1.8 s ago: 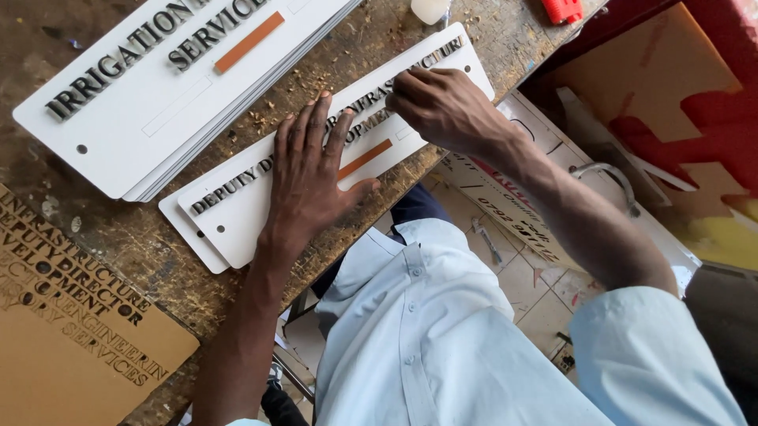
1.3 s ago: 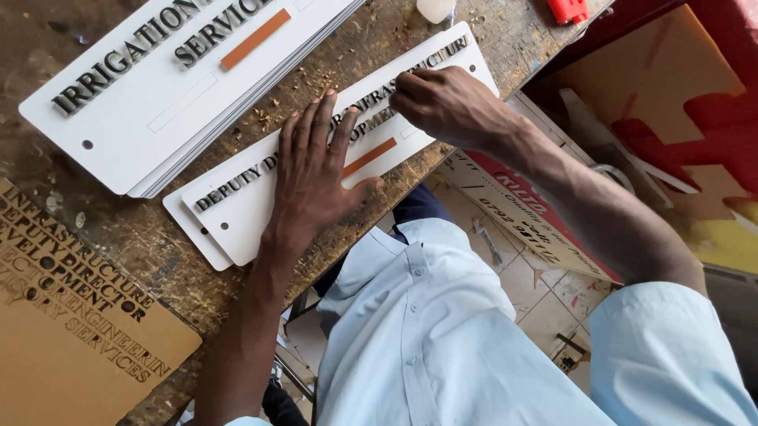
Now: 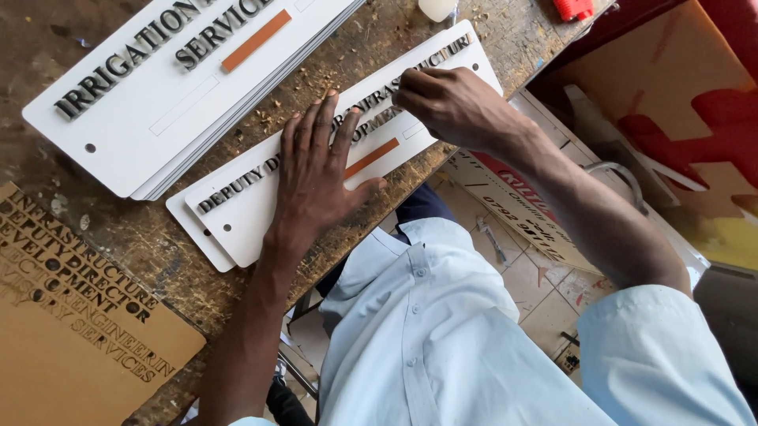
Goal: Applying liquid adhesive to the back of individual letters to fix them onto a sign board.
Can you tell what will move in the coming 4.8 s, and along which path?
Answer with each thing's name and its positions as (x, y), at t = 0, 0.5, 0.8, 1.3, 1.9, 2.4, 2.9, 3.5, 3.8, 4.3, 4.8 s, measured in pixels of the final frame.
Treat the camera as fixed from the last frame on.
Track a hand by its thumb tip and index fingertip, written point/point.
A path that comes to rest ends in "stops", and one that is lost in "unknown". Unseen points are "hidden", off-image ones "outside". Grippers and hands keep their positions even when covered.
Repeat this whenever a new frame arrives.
right hand: (404, 108)/(396, 98) (395, 105)/(397, 105) (407, 108)/(393, 102) (399, 106)/(401, 100) (422, 101)/(425, 100) (379, 45)/(377, 49) (375, 50)/(370, 49) (396, 115)/(399, 109) (397, 116)/(398, 112) (398, 115)/(400, 112) (407, 108)/(402, 110)

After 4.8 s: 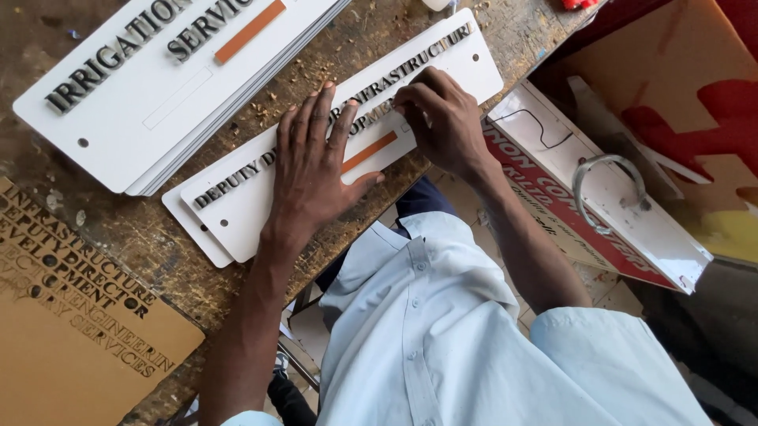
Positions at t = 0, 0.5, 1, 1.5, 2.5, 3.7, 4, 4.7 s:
right hand: (404, 99)/(399, 101) (408, 111)/(405, 112) (428, 92)/(444, 95) (391, 73)/(397, 64) (380, 112)/(377, 109) (385, 119)/(384, 114) (395, 114)/(387, 109) (385, 115)/(384, 112)

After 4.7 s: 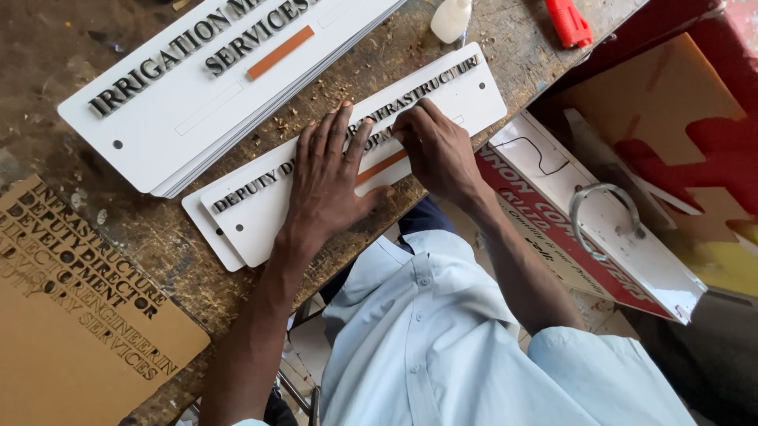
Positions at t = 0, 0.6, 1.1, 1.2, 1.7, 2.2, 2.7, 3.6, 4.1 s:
right hand: (398, 134)/(397, 131) (368, 76)/(368, 70) (400, 127)/(393, 126) (395, 136)/(391, 131) (396, 143)/(390, 140) (393, 134)/(388, 135) (396, 132)/(394, 137) (398, 136)/(397, 142) (398, 128)/(396, 133)

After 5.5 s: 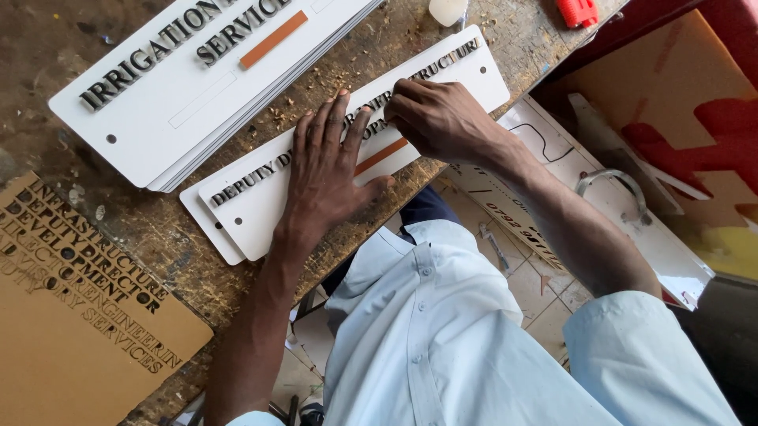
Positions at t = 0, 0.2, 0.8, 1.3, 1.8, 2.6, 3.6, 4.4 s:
right hand: (388, 118)/(393, 116) (394, 122)/(395, 119) (376, 67)/(379, 67) (400, 88)/(398, 85) (405, 147)/(385, 131) (408, 156)/(383, 137) (467, 113)/(465, 100) (397, 116)/(397, 114)

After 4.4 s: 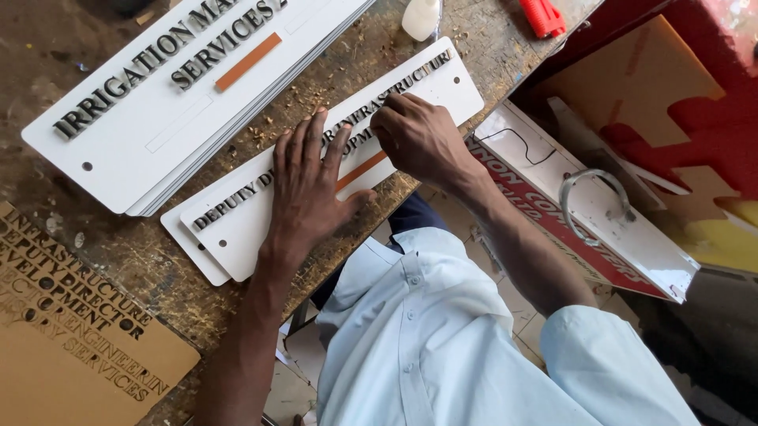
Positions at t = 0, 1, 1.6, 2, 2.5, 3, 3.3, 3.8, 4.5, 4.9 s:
right hand: (378, 132)/(378, 129) (379, 131)/(377, 128) (375, 131)/(376, 130) (375, 130)/(374, 129) (380, 136)/(377, 135) (379, 136)/(380, 132) (382, 131)/(383, 130) (403, 126)/(398, 122) (336, 80)/(337, 82) (346, 77)/(346, 81)

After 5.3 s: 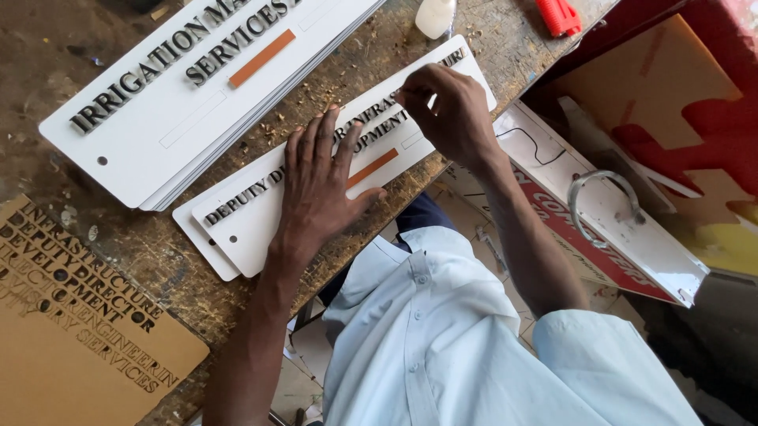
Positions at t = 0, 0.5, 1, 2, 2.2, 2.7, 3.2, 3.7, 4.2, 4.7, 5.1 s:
right hand: (397, 93)/(409, 99) (395, 118)/(396, 121) (395, 120)/(395, 119) (395, 125)/(393, 120) (394, 124)/(393, 121) (400, 125)/(392, 119) (397, 119)/(389, 114) (426, 107)/(407, 102) (333, 78)/(320, 68) (390, 114)/(386, 111) (385, 119)/(389, 113)

